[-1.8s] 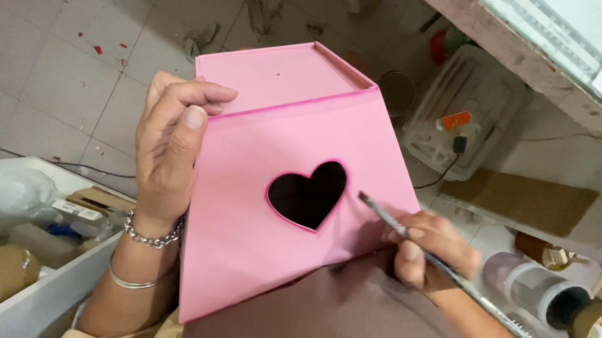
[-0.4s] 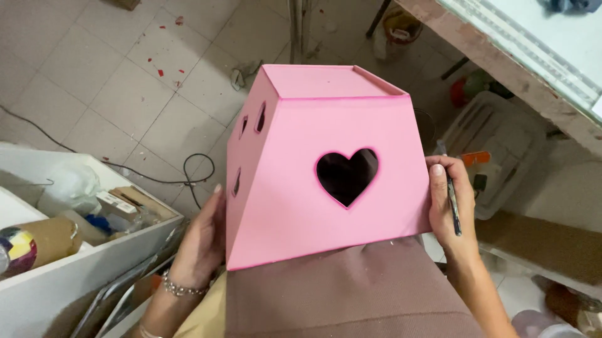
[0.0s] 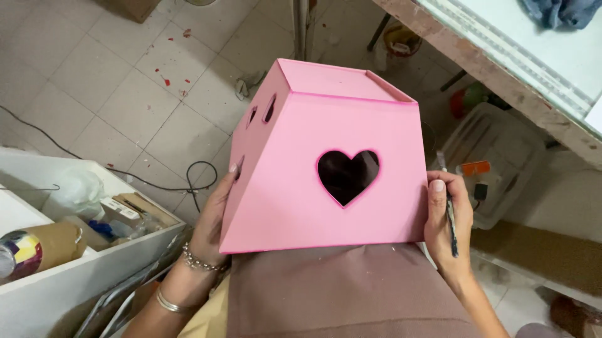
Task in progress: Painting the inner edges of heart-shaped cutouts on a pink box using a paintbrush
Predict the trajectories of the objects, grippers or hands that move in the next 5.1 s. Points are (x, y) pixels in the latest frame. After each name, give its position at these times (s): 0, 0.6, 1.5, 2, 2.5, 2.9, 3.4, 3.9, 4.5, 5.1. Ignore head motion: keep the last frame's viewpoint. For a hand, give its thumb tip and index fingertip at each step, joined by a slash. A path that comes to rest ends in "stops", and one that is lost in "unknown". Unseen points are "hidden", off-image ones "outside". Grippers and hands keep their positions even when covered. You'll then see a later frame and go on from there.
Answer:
pink box with heart cutouts: (322, 160) (327, 142) (322, 150) (303, 141) (295, 143) (276, 106) (251, 66) (266, 84) (240, 79) (232, 53)
flat paintbrush with dark handle: (449, 207) (454, 217) (429, 209) (425, 193) (469, 192) (498, 203) (432, 186) (446, 157) (417, 91) (401, 97)
left hand: (239, 163)/(262, 170) (227, 166)/(242, 166) (240, 163)/(256, 168) (227, 162)/(232, 169) (240, 181)/(244, 181) (243, 178)/(230, 158) (267, 156)/(273, 146) (266, 172)/(252, 157) (255, 182)/(243, 173) (266, 171)/(231, 157)
right hand: (442, 173)/(428, 168) (450, 191)/(441, 178) (422, 186)/(416, 174) (413, 169)/(404, 162) (437, 178)/(456, 165) (457, 179)/(485, 169) (364, 191)/(411, 152) (379, 160)/(426, 131) (361, 95)/(395, 58) (362, 82)/(377, 78)

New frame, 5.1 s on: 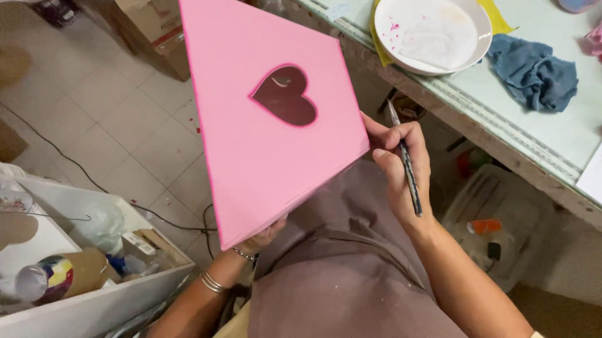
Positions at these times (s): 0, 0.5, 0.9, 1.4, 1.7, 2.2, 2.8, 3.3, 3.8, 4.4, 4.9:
pink box with heart cutouts: (273, 117) (298, 130) (312, 153) (317, 174) (317, 178) (326, 187) (325, 182) (304, 188) (305, 187) (321, 180) (304, 155)
flat paintbrush with dark handle: (404, 158) (413, 199) (408, 211) (404, 214) (400, 215) (409, 230) (415, 235) (410, 240) (411, 242) (413, 246) (402, 252)
left hand: (284, 214)/(257, 199) (292, 219)/(278, 207) (308, 238)/(297, 218) (301, 256)/(298, 225) (301, 284)/(304, 243) (322, 301)/(318, 264) (302, 292)/(297, 261) (269, 295)/(257, 246) (263, 288)/(250, 237) (284, 278)/(270, 244) (234, 212)/(233, 210)
right hand: (375, 146)/(386, 143) (375, 193)/(401, 186) (360, 219)/(402, 207) (362, 216)/(400, 207) (359, 218)/(398, 208) (370, 232)/(405, 221) (378, 241)/(407, 229) (360, 259)/(403, 243) (360, 258)/(404, 245) (366, 257)/(405, 245) (365, 258)/(394, 250)

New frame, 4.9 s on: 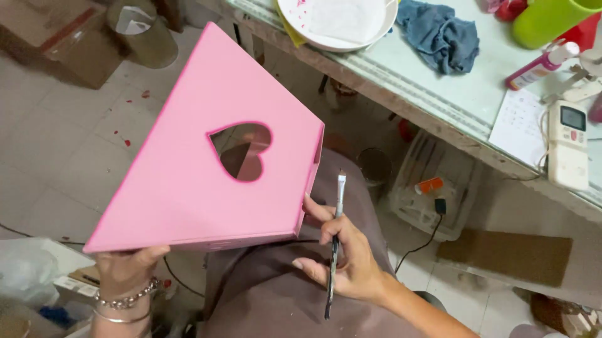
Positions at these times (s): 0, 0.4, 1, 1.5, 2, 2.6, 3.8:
pink box with heart cutouts: (221, 160) (253, 156) (275, 177) (277, 176) (280, 173) (292, 167) (290, 191)
flat paintbrush with dark handle: (335, 244) (397, 246) (384, 236) (362, 247) (364, 257) (354, 273) (474, 80)
left hand: (162, 236)/(156, 236) (192, 204)/(179, 180) (245, 192)/(244, 181) (245, 189)/(242, 180) (243, 191)/(252, 178) (243, 189)/(249, 176) (209, 197)/(208, 205)
right hand: (299, 260)/(328, 244) (379, 260)/(379, 257) (383, 252)/(382, 221) (351, 248)/(351, 236) (350, 255)/(355, 253) (331, 266)/(336, 264) (458, 64)/(458, 53)

